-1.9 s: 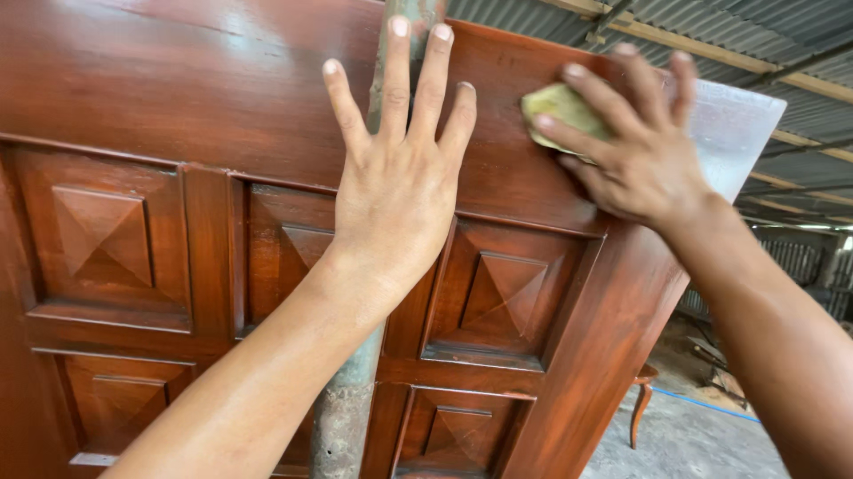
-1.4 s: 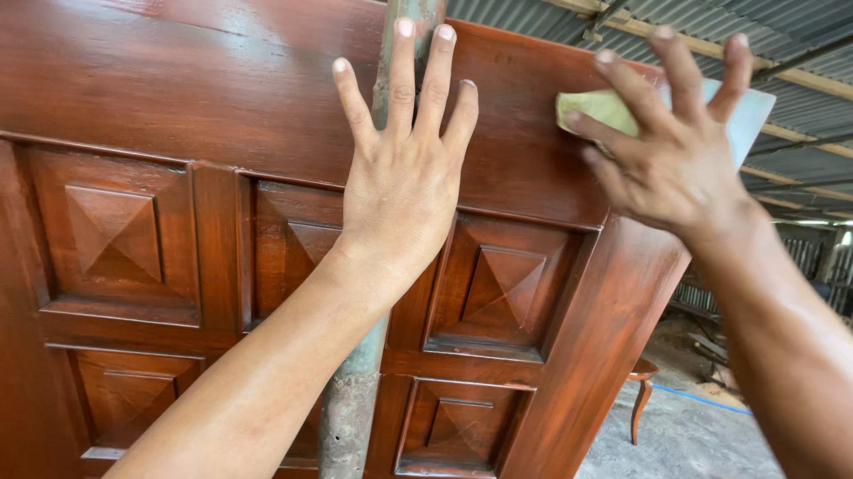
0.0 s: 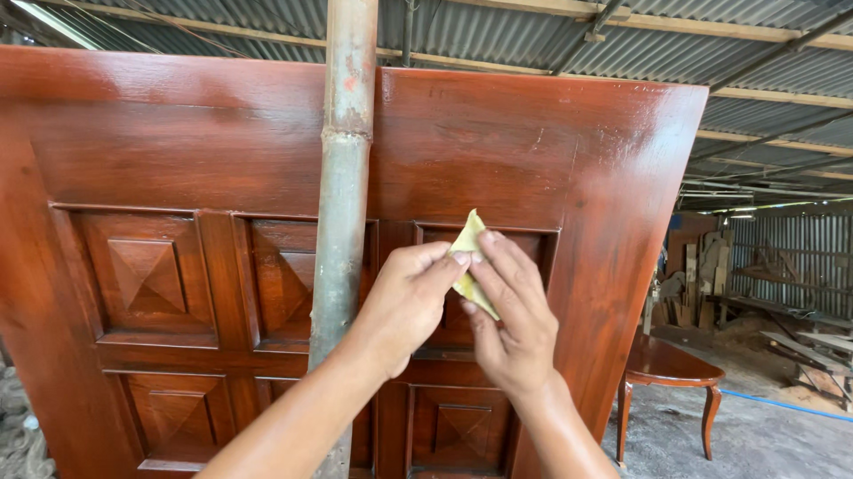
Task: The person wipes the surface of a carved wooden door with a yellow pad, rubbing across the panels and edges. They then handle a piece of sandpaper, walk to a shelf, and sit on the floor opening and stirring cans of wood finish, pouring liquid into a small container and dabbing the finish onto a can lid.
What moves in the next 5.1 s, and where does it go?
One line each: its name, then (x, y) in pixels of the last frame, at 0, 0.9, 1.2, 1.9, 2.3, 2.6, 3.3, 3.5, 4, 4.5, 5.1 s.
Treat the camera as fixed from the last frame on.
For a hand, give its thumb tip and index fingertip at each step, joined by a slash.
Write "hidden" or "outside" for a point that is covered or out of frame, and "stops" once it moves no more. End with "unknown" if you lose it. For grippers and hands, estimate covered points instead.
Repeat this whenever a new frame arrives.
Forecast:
yellow sandpaper piece with dark back: (472, 263) (511, 137) (508, 141) (550, 150) (440, 152) (531, 152) (551, 145) (486, 150) (543, 157) (559, 146) (426, 144)
left hand: (468, 252)/(487, 275) (434, 277)/(394, 265) (431, 269)/(395, 263) (432, 273)/(390, 269) (432, 277)/(391, 273) (434, 270)/(395, 268) (434, 273)/(394, 268) (433, 273)/(396, 267) (433, 274)/(396, 268) (435, 275)/(396, 270) (430, 271)/(399, 271)
right hand: (472, 288)/(475, 254) (472, 167)/(493, 132) (473, 166)/(489, 131) (477, 174)/(491, 143) (447, 177)/(464, 141) (464, 174)/(477, 142) (480, 166)/(495, 131) (481, 165)/(501, 127) (474, 177)/(492, 144) (488, 159)/(503, 120) (447, 184)/(443, 139)

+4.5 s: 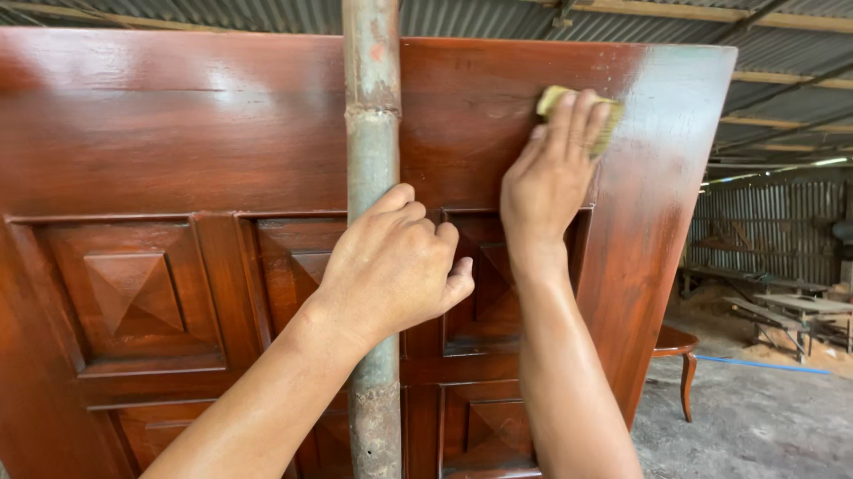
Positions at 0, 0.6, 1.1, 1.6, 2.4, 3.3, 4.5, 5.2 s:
yellow sandpaper piece with dark back: (581, 117) (434, 124) (505, 68) (535, 84) (501, 90) (562, 92) (687, 226) (537, 104)
left hand: (468, 263)/(422, 261) (462, 259)/(427, 263) (460, 254)/(422, 256) (454, 257)/(419, 259) (451, 258)/(412, 259) (450, 256)/(413, 260) (497, 138)/(466, 73) (433, 153)/(446, 133)
right hand: (503, 137)/(520, 93) (458, 167)/(454, 118) (511, 131)/(495, 96) (524, 137)/(490, 108) (517, 142)/(483, 119) (527, 128)/(501, 94) (681, 248)/(681, 219) (513, 148)/(534, 97)

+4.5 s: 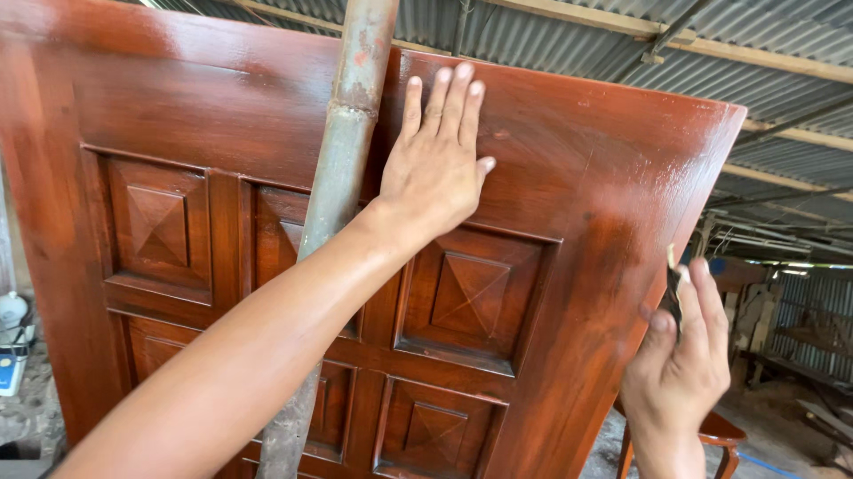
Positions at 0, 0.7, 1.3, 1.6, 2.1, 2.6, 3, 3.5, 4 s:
yellow sandpaper piece with dark back: (673, 285) (545, 130) (512, 121) (508, 121) (583, 147) (512, 112) (495, 104) (525, 143) (696, 311)
left hand: (494, 155)/(475, 88) (420, 157)/(435, 141) (434, 173)/(454, 151) (432, 174)/(453, 158) (429, 174)/(450, 157) (429, 164)/(446, 147) (426, 174)/(446, 159) (415, 173)/(434, 157) (532, 104)/(449, 41)
right hand: (661, 305)/(670, 276) (516, 169)/(542, 123) (504, 178)/(515, 128) (508, 182)/(510, 136) (537, 179)/(539, 143) (503, 161)/(514, 117) (509, 183)/(495, 138) (527, 194)/(514, 150) (668, 329)/(684, 285)

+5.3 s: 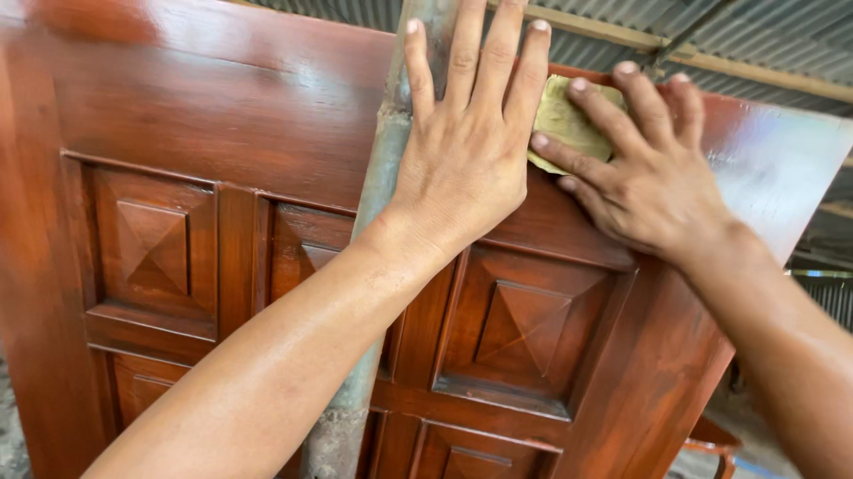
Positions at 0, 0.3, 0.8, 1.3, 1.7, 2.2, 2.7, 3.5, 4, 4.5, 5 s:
yellow sandpaper piece with dark back: (573, 126) (575, 125) (618, 141) (847, 305) (729, 392) (710, 307) (614, 155) (575, 128) (590, 137) (549, 139) (728, 284)
left hand: (511, 120)/(533, 33) (506, 122)/(546, 39) (505, 126)/(540, 42) (524, 138)/(525, 42) (635, 326)/(669, 233) (501, 174)/(468, 197) (483, 208)/(468, 202) (491, 217)/(481, 177) (485, 203)/(478, 178) (482, 214)/(468, 208) (568, 180)/(508, 95)
right hand: (567, 193)/(543, 151) (563, 191)/(544, 152) (571, 183)/(551, 140) (818, 346)/(816, 303) (745, 426)/(734, 372) (710, 337)/(718, 298) (579, 197)/(567, 151) (568, 192)/(541, 153) (566, 187)/(542, 139) (581, 187)/(561, 142) (750, 307)/(741, 304)

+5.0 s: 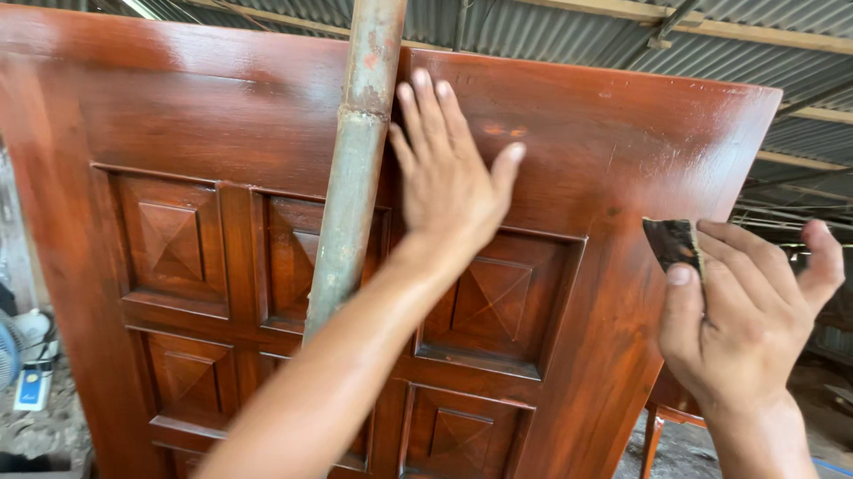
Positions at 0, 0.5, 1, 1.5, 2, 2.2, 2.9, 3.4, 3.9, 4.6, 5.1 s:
yellow sandpaper piece with dark back: (673, 246) (682, 428) outside outside outside outside outside hidden hidden hidden hidden
left hand: (523, 159)/(459, 87) (540, 344)/(521, 346) outside outside outside outside outside unknown
right hand: (690, 265)/(687, 264) (710, 456)/(717, 440) outside outside outside outside unknown

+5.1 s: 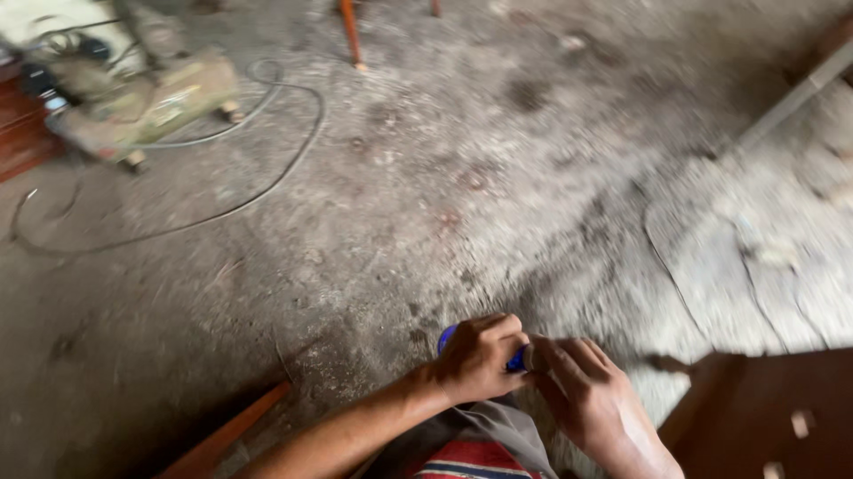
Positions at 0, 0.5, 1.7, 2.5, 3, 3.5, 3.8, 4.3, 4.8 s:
blue bottle: (467, 346) (453, 254) (118, 178) outside outside outside outside outside outside
white bottle cap: (530, 357) (468, 245) (118, 167) outside outside outside outside outside outside
left hand: (534, 376)/(519, 357) (475, 255)/(453, 245) (137, 176)/(111, 171) outside outside outside outside outside outside
right hand: (539, 380)/(536, 349) (473, 258)/(459, 230) (135, 174)/(104, 168) outside outside outside outside outside outside

